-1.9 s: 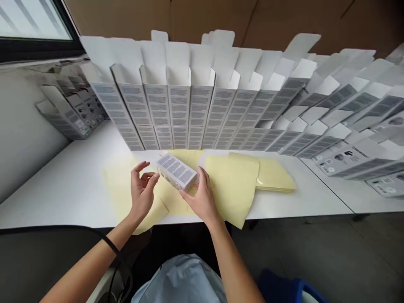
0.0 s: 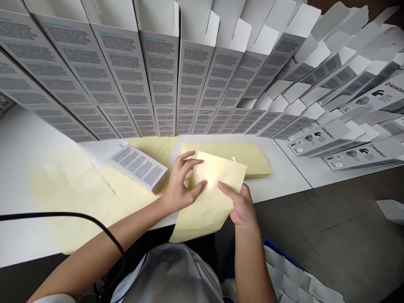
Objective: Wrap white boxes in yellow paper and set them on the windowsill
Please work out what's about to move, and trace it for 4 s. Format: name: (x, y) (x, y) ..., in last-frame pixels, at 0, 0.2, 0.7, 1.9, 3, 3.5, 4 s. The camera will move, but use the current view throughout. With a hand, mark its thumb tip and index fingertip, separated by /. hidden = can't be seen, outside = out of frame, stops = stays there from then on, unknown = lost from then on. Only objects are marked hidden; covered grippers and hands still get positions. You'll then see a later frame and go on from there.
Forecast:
yellow paper sheet: (208, 196) (211, 197) (220, 204) (224, 210) stops
left hand: (205, 183)/(204, 164) (210, 188)/(210, 178) (215, 195)/(215, 191) (211, 193)/(210, 192) (207, 192)/(208, 192) stops
right hand: (218, 183)/(216, 174) (219, 184)/(216, 173) (217, 197)/(213, 194) (214, 190)/(218, 188) (215, 191)/(219, 190) stops

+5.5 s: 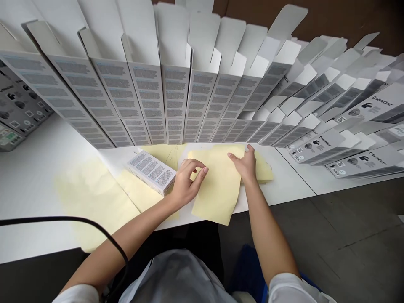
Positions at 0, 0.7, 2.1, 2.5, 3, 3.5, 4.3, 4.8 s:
left hand: (206, 170)/(206, 170) (185, 176)/(190, 177) (171, 183)/(170, 170) stops
right hand: (227, 153)/(245, 145) (200, 167)/(199, 177) (172, 177)/(175, 184) (171, 179)/(174, 185) (166, 180)/(178, 176) (171, 174)/(172, 172) (167, 182)/(175, 176) (168, 180)/(175, 178)

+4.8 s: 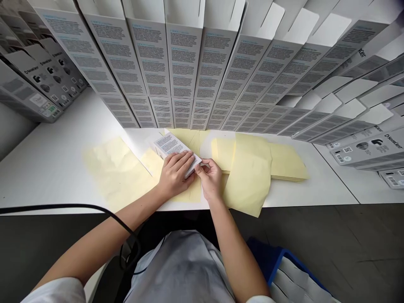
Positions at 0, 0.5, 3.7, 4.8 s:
white printed box: (176, 153) (175, 152) outside hidden
left hand: (194, 171)/(197, 158) (195, 174)/(198, 157) (402, 187)/(398, 183) (205, 150)/(208, 149)

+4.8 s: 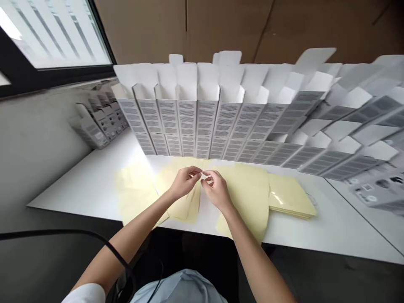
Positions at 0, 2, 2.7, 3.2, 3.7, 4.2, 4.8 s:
yellow paper sheet: (246, 202) (246, 202) (246, 202) (246, 202) (246, 202) (238, 206) (230, 204)
white printed box: (92, 129) (90, 132) (114, 155) (167, 169) (175, 171) stops
left hand: (200, 175)/(203, 174) (106, 146)/(93, 144) (120, 163)/(119, 163) (155, 168)/(155, 173) (205, 185)/(203, 185) (223, 183)/(223, 181) (219, 181)/(212, 170)
right hand: (204, 180)/(203, 174) (108, 156)/(111, 145) (136, 168)/(142, 159) (174, 190)/(186, 174) (222, 192)/(228, 184) (251, 209)/(275, 201) (236, 213)/(243, 195)

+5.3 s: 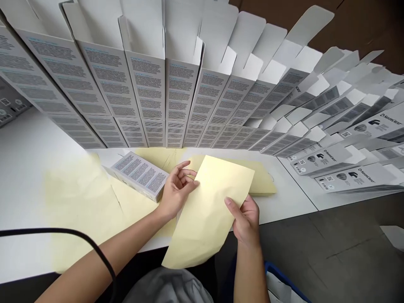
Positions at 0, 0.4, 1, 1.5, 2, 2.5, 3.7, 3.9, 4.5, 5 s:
yellow paper sheet: (208, 210) (212, 208) (199, 213) (192, 222) (192, 224) stops
left hand: (200, 182)/(191, 163) (201, 183)/(197, 174) (201, 181)/(201, 182) (197, 183)/(202, 185) (199, 185)/(202, 187) (202, 184)/(204, 187) (209, 185)/(213, 188) (209, 185)/(213, 189) (209, 187)/(214, 190) (209, 189)/(215, 193)
right hand: (228, 196)/(229, 184) (228, 200)/(227, 187) (205, 183)/(202, 176) (203, 183)/(199, 182) (205, 182)/(202, 182) (210, 181)/(207, 183) (222, 184)/(223, 195) (221, 185)/(220, 193) (222, 187)/(223, 194) (223, 189)/(224, 195)

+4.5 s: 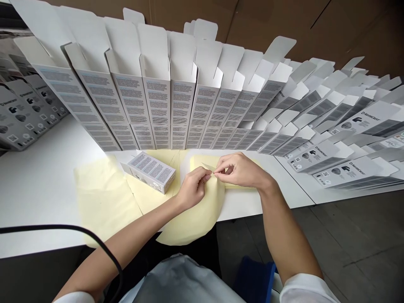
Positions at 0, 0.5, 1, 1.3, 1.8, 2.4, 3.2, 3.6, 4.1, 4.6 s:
yellow paper sheet: (196, 211) (196, 211) (198, 211) (216, 192) (212, 195) stops
left hand: (207, 176)/(212, 179) (207, 177)/(212, 180) (209, 177)/(213, 180) (207, 163)/(209, 161) (195, 171)/(194, 162) (170, 182)/(169, 170) stops
right hand: (217, 175)/(219, 181) (218, 176)/(219, 182) (219, 174)/(219, 179) (234, 158)/(233, 160) (223, 164)/(223, 165) (181, 174)/(178, 175) (175, 181)/(173, 183) (174, 182)/(170, 181) (174, 185)/(166, 181) (168, 187)/(164, 180)

